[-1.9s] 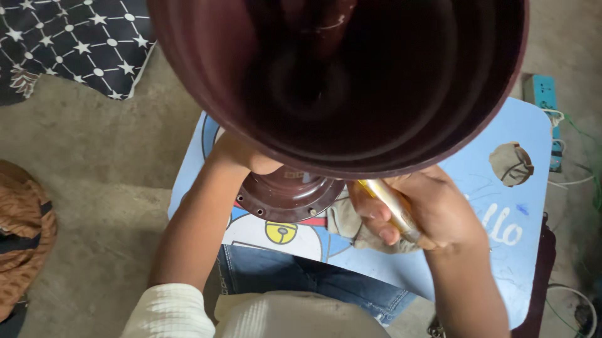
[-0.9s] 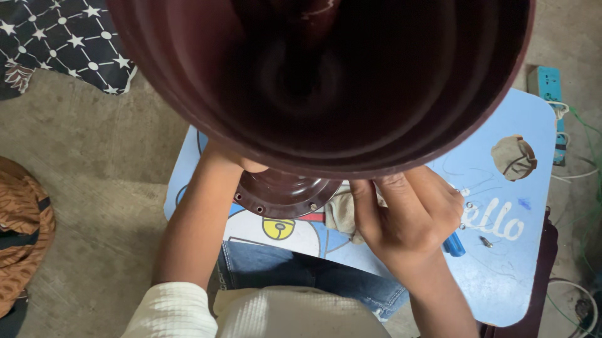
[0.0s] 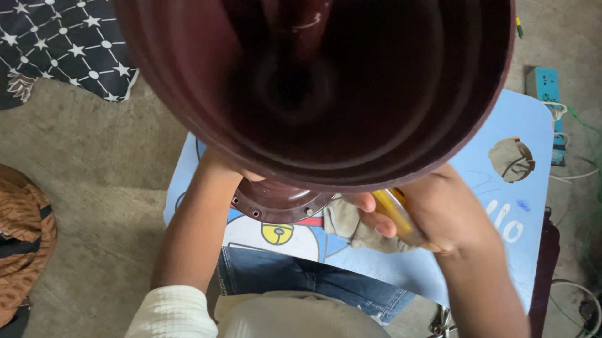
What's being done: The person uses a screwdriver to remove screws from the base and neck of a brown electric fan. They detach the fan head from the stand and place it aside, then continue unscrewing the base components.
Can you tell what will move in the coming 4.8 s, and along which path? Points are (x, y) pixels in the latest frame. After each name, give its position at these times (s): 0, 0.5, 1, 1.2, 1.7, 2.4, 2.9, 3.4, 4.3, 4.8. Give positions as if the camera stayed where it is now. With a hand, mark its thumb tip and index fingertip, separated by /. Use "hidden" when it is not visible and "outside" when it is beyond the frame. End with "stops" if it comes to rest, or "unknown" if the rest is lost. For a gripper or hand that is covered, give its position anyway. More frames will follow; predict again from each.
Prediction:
brown electric fan body: (310, 108) (319, 98) (348, 117) (345, 112) (341, 111) (334, 104) (330, 97) (305, 104) (320, 119) (324, 119)
yellow-handled screwdriver: (390, 207) (360, 178) (351, 196) (348, 202) (371, 196) (406, 188) (372, 187) (473, 186) hidden hidden
left hand: (288, 134)/(280, 71) (296, 148)/(302, 85) (304, 168)/(314, 115) (303, 154)/(308, 102) (307, 160)/(310, 115) (311, 156)/(316, 115) (308, 160)/(316, 129) (294, 150)/(301, 114) (291, 128)/(285, 91) (288, 121)/(281, 83)
right hand: (364, 154)/(348, 170) (333, 176)/(331, 162) (348, 184)/(342, 169) (356, 178)/(355, 164) (341, 214)/(355, 189) (415, 201)/(413, 174) (370, 205)/(395, 199) (421, 205)/(432, 177) (308, 169)/(343, 146) (316, 146)/(328, 131)

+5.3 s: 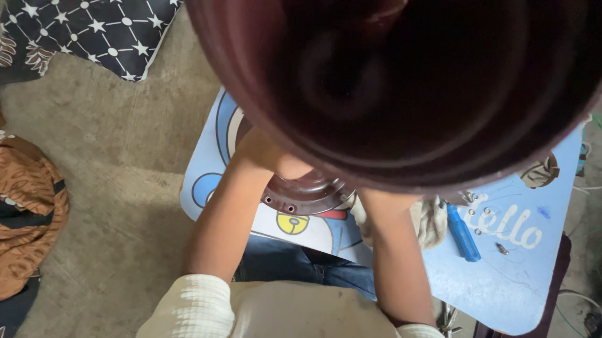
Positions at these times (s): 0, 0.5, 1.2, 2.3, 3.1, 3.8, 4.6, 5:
brown electric fan body: (367, 103) (352, 95) (351, 89) (364, 91) (380, 125) (381, 92) (373, 89) (388, 103)
yellow-handled screwdriver: hidden hidden (398, 169) (401, 173) (398, 165) (396, 158) (409, 168) (413, 156)
left hand: (335, 125)/(337, 81) (328, 138)/(336, 91) (325, 138)/(335, 116) (336, 143)/(346, 122) (340, 174)/(349, 150) (340, 139)/(345, 117) (327, 142)/(335, 121) (337, 156)/(352, 131)
right hand: (357, 142)/(394, 124) (380, 150)/(387, 140) (387, 169)/(415, 140) (397, 173)/(420, 150) (399, 174)/(393, 151) (384, 162)/(393, 142) (377, 153)/(388, 142) (386, 154)/(399, 137)

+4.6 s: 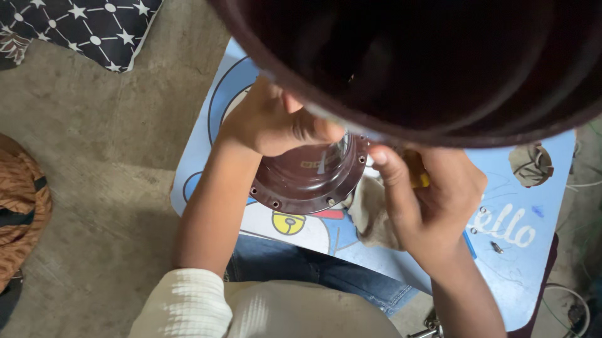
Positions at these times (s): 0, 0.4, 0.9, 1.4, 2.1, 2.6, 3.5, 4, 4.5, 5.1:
brown electric fan body: (381, 84) (397, 99) (390, 103) (382, 69) (377, 63) (353, 59) outside (362, 38) (328, 37) (346, 43)
yellow-handled screwdriver: (414, 167) (419, 155) (426, 137) (435, 115) (456, 159) (389, 161) (374, 154) (407, 154) (412, 133) (407, 139)
left hand: (331, 139)/(340, 117) (342, 154)/(358, 128) (346, 158)/(357, 125) (370, 124)/outside (352, 128)/(338, 18) (337, 130)/(332, 31) (310, 51)/outside (335, 113)/(339, 34) (301, 103)/(354, 55) (336, 110)/(352, 29)
right hand: (381, 152)/(393, 140) (391, 153)/(406, 135) (406, 134)/(415, 115) (425, 131)/(452, 103) (421, 130)/(453, 107) (368, 147)/(378, 116) (338, 147)/(357, 108) (371, 146)/(401, 102) (391, 137)/(417, 103) (369, 110)/(398, 99)

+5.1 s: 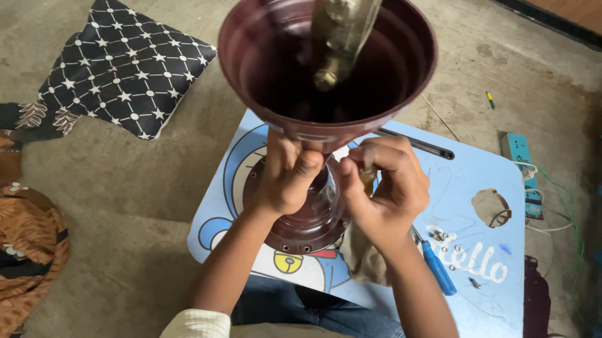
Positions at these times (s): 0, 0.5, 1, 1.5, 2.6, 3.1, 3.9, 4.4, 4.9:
brown electric fan body: (320, 117) (341, 127) (337, 124) (340, 128) (313, 127) (320, 127) stops
yellow-handled screwdriver: (369, 178) (351, 186) (370, 177) (376, 174) (369, 176) (370, 173) (344, 196) (373, 174) (371, 174)
left hand: (315, 159)/(324, 108) (330, 160)/(332, 109) (316, 163)/(325, 111) (327, 160)/(337, 129) (311, 161)/(324, 143) (317, 160)/(321, 126) (319, 162)/(320, 124) (320, 163)/(318, 126) (319, 163)/(320, 132)
right hand: (340, 159)/(358, 151) (355, 147)/(360, 150) (351, 152)/(355, 149) (354, 152)/(356, 156) (342, 148)/(345, 146) (341, 148)/(346, 145) (349, 144)/(345, 154) (343, 149)/(355, 141) (346, 151)/(359, 139)

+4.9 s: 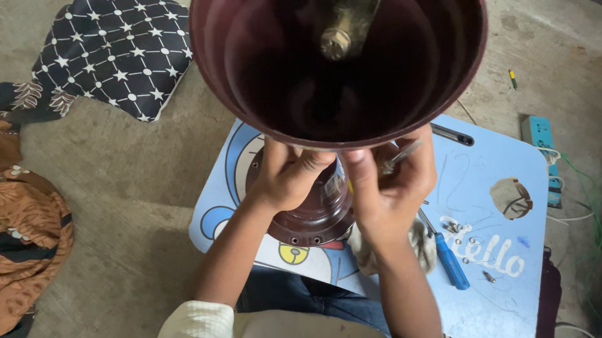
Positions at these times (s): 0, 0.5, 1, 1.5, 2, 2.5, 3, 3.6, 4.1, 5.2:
brown electric fan body: (331, 113) (335, 112) (333, 118) (337, 118) (341, 118) (343, 118) (345, 118) (346, 119) (322, 107) (319, 102)
yellow-handled screwdriver: (388, 167) (388, 167) (384, 170) (386, 174) (389, 175) (388, 176) (394, 185) (386, 183) (403, 172) (377, 182)
left hand: (328, 154)/(330, 119) (331, 155)/(326, 104) (333, 158)/(341, 139) (337, 160)/(346, 141) (339, 161)/(348, 140) (340, 159)/(348, 147) (341, 162)/(348, 143) (340, 166)/(346, 150) (311, 159)/(313, 125) (219, 77)/(327, 64)
right hand: (359, 141)/(374, 127) (353, 137)/(367, 137) (356, 144)/(368, 139) (356, 147)/(370, 150) (362, 145)/(374, 147) (359, 150)/(381, 146) (360, 149)/(377, 154) (355, 150)/(372, 157) (379, 144)/(387, 139) (364, 165)/(356, 164)

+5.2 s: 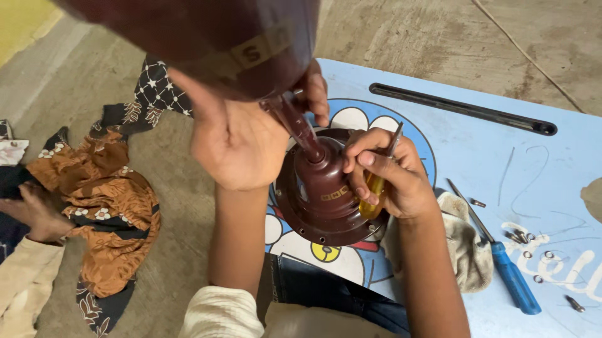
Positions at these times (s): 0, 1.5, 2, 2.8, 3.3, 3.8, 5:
brown electric fan body: (273, 94) (321, 98) (318, 99) (329, 99) (318, 102) (323, 106) (341, 99)
yellow-handled screwdriver: (380, 174) (382, 189) (397, 183) (397, 136) (372, 155) (394, 177) (353, 193)
left hand: (172, 81)/(277, 57) (277, 140)/(286, 49) (261, 128)/(298, 52) (269, 115)/(312, 73) (280, 141)/(244, 52) (298, 158)/(253, 51) (278, 154)/(316, 84)
right hand: (366, 156)/(357, 155) (359, 153)/(364, 130) (329, 134)/(358, 127) (342, 115)/(375, 96) (326, 124)/(355, 127) (362, 140)/(406, 154) (345, 144)/(368, 115)

